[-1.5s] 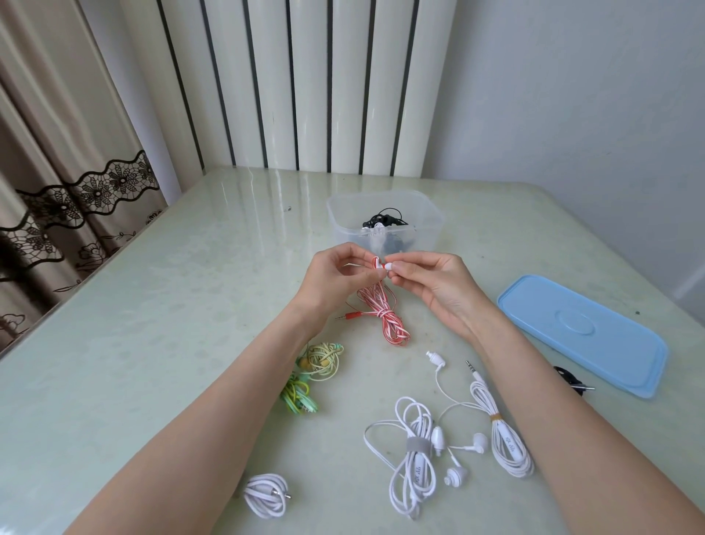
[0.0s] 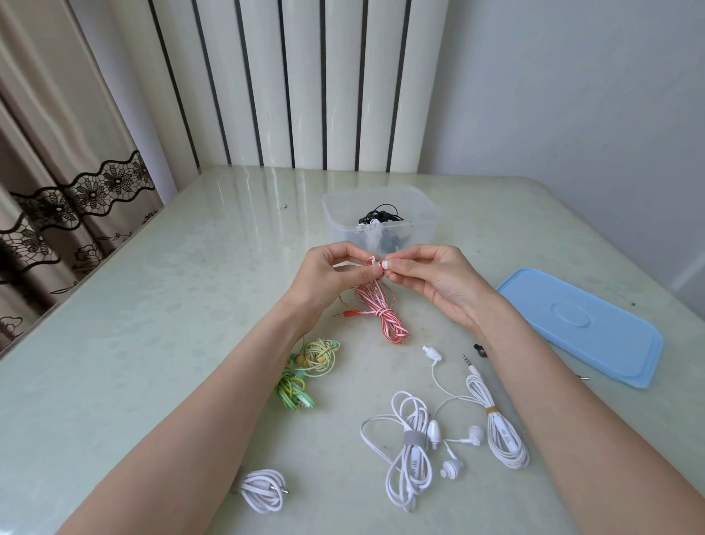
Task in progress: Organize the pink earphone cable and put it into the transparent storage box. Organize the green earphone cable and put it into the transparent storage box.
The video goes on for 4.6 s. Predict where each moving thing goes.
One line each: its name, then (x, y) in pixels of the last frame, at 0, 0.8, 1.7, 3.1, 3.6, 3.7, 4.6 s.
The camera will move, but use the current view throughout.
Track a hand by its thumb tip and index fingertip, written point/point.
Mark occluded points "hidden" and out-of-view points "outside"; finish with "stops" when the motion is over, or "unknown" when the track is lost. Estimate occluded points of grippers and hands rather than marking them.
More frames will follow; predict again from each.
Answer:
pink and white earphones: (383, 312) (384, 312) (384, 313) (382, 149) (378, 214) stops
pale yellow-green earphones: (318, 356) (318, 356) (318, 356) (318, 356) (318, 356) (318, 356) (348, 316)
left hand: (381, 273)/(376, 265) (381, 271)/(376, 263) (379, 263)/(379, 267) (331, 249)/(341, 246) (344, 243)/(352, 246) (355, 262)/(358, 265) (362, 295)/(355, 291)
right hand: (388, 267)/(387, 260) (389, 263)/(385, 259) (387, 265)/(381, 257) (402, 143)/(392, 138) (412, 230)/(401, 234) (418, 245)/(406, 249) (394, 289)/(392, 283)

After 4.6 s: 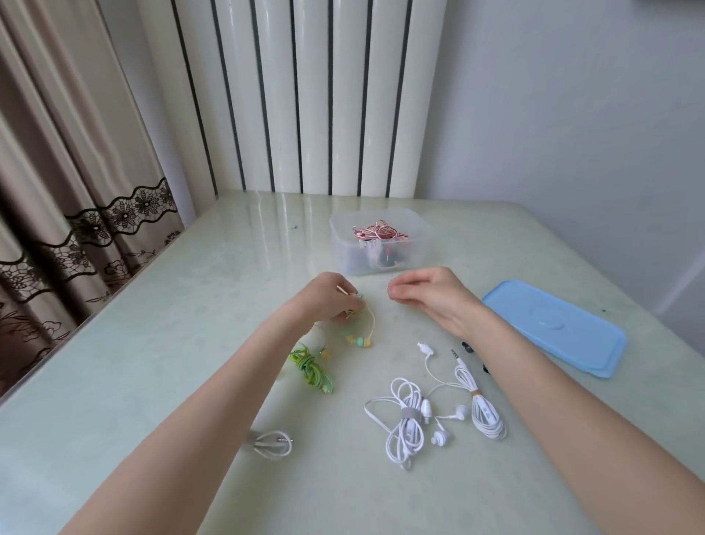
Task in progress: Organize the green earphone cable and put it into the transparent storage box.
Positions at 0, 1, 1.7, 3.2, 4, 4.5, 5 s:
pale yellow-green earphones: (352, 317) (354, 299) (370, 290) (370, 297) (373, 302) (375, 304) hidden
left hand: (364, 301)/(358, 298) (359, 291)/(358, 284) (370, 292)/(367, 285) (370, 297)/(370, 289) (369, 295)/(370, 291) (362, 295)/(360, 293) (378, 296)/(385, 286)
right hand: (390, 295)/(389, 289) (372, 293)/(371, 285) (384, 282)/(379, 278) (381, 285)/(376, 280) (379, 285)/(374, 282) (419, 265)/(414, 264) (401, 279)/(394, 280)

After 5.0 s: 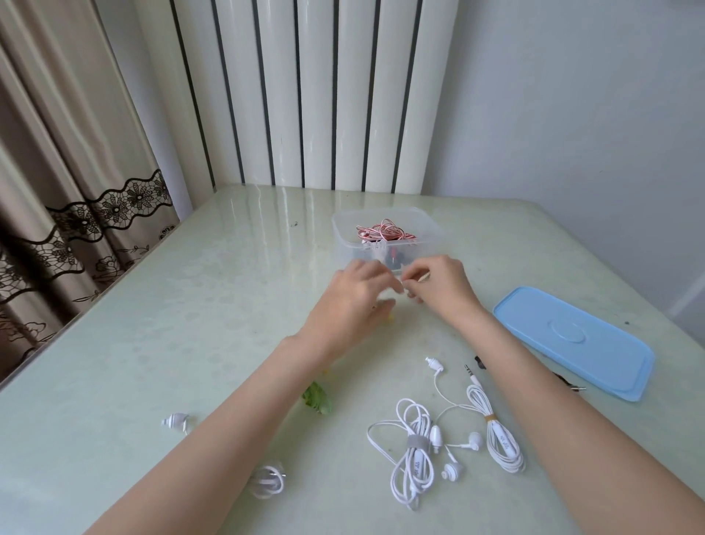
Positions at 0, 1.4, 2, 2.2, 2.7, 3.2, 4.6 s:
pale yellow-green earphones: hidden (376, 313) (377, 317) (378, 317) (378, 319) (377, 314) (351, 217)
left hand: (386, 303)/(394, 291) (384, 298)/(382, 288) (389, 301)/(391, 295) (389, 303)/(392, 295) (391, 303)/(393, 294) (383, 297)/(385, 289) (329, 260)/(345, 268)
right hand: (411, 282)/(403, 283) (402, 294)/(394, 286) (400, 295)/(392, 286) (400, 295)/(392, 286) (401, 295)/(394, 287) (404, 294)/(396, 286) (382, 212)/(379, 195)

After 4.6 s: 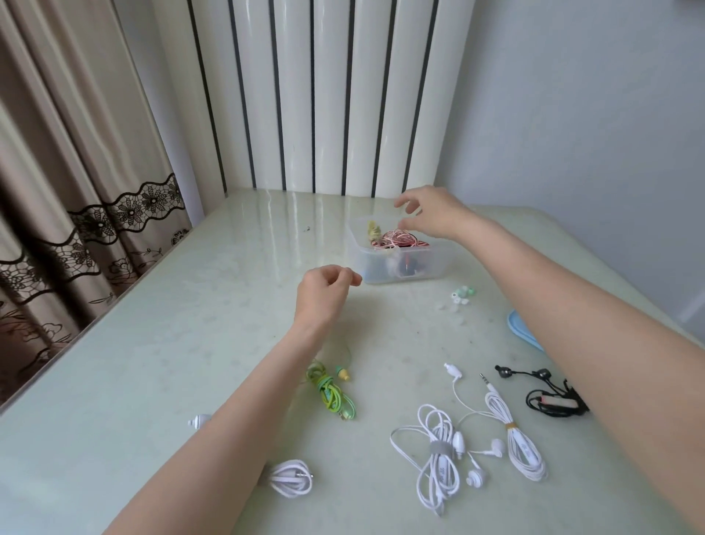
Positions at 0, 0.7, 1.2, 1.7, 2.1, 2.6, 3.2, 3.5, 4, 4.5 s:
pale yellow-green earphones: (373, 231) (388, 260) stops
bright green earphones: (332, 393) (332, 393) (341, 397) (336, 413) (341, 408) (337, 408) (337, 409) (335, 409) (336, 411) (337, 392)
mint green ear tip: (470, 291) (470, 291) (470, 291) (444, 303) (419, 315) (415, 314) (413, 315) (405, 322) (402, 335) (401, 330)
left hand: (346, 272)/(363, 280) (339, 376)/(358, 378) (369, 383)/(383, 375) (404, 330)/(399, 317) (409, 324)/(403, 316) (409, 322)/(406, 315) (408, 319)/(407, 318) (399, 326)/(398, 325) (399, 332)/(394, 337) (343, 332)/(318, 344)
right hand: (398, 225)/(394, 207) (484, 272)/(471, 278) (495, 290)/(482, 282) (412, 321)/(415, 318) (421, 311)/(417, 306) (418, 312)/(413, 309) (416, 315)/(410, 308) (409, 325)/(404, 318) (477, 293)/(467, 297) (471, 289)/(468, 294)

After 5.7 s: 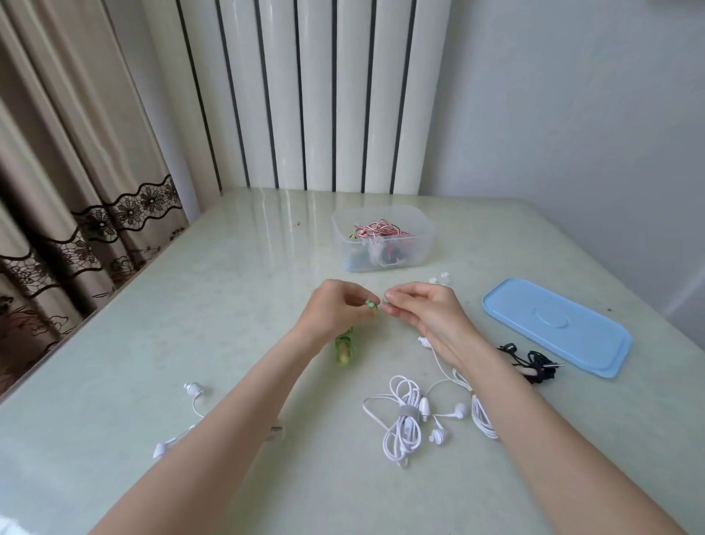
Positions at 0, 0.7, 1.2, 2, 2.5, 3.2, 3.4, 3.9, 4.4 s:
bright green earphones: (344, 345) (344, 354) (344, 351) (341, 349) (343, 350) (342, 346) (342, 346) (342, 342) (373, 296)
mint green ear tip: hidden (385, 302) (387, 300) (388, 303) (385, 301) (383, 299) (381, 297) (357, 287) hidden
left hand: (370, 312)/(380, 305) (381, 310)/(382, 306) (383, 308)/(385, 301) (383, 312)/(387, 303) (379, 308)/(383, 301) (377, 305)/(385, 297) (373, 304)/(378, 297) (352, 290)/(353, 284) (327, 275)/(339, 278)
right hand: (387, 297)/(386, 295) (389, 301)/(384, 298) (393, 298)/(386, 294) (392, 301)/(389, 298) (390, 303)/(386, 297) (391, 301)/(383, 294) (392, 298)/(387, 295) (390, 297)/(393, 299) (370, 288)/(362, 264)

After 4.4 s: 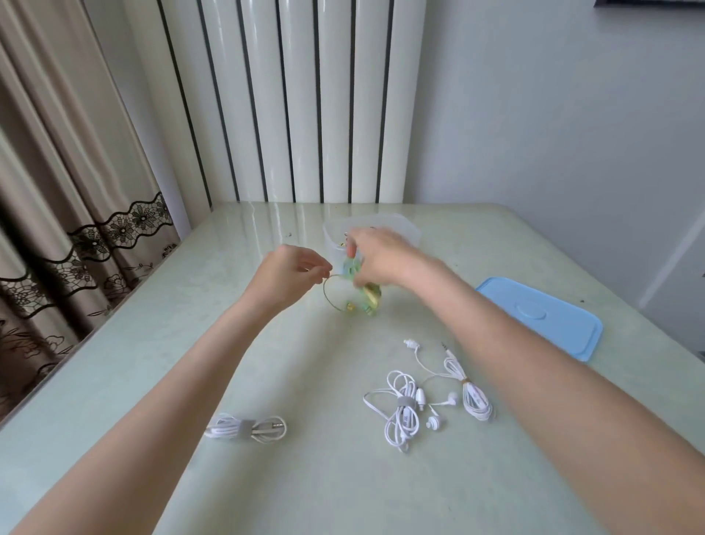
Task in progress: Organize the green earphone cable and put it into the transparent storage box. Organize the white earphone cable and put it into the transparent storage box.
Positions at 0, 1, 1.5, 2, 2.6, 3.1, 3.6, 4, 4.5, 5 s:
bright green earphones: (363, 287) (380, 231) (372, 229) (377, 230) (383, 232) stops
white earphones with grey strap: (247, 428) (247, 428) (247, 428) (247, 428) (314, 336) (389, 295) (384, 290) (372, 286) stops
white ear tip: hidden hidden hidden hidden hidden (429, 273) (396, 274) (365, 276) stops
left hand: (318, 268)/(330, 271) (311, 255)/(327, 261) (303, 261)/(318, 267) (279, 340)/(279, 329) (277, 341)/(294, 333) (348, 322)/(359, 314) (361, 325)/(368, 315) (363, 279)/(361, 272) (358, 277)/(361, 272) (364, 281)/(360, 267)
right hand: (360, 278)/(351, 256) (393, 201)/(379, 196) (359, 195)/(351, 198) (340, 255)/(337, 259) (342, 328)/(335, 332) (435, 261)/(427, 264) (423, 264)/(418, 266) (366, 278)/(367, 271) (368, 272)/(365, 265) (371, 275)/(371, 269)

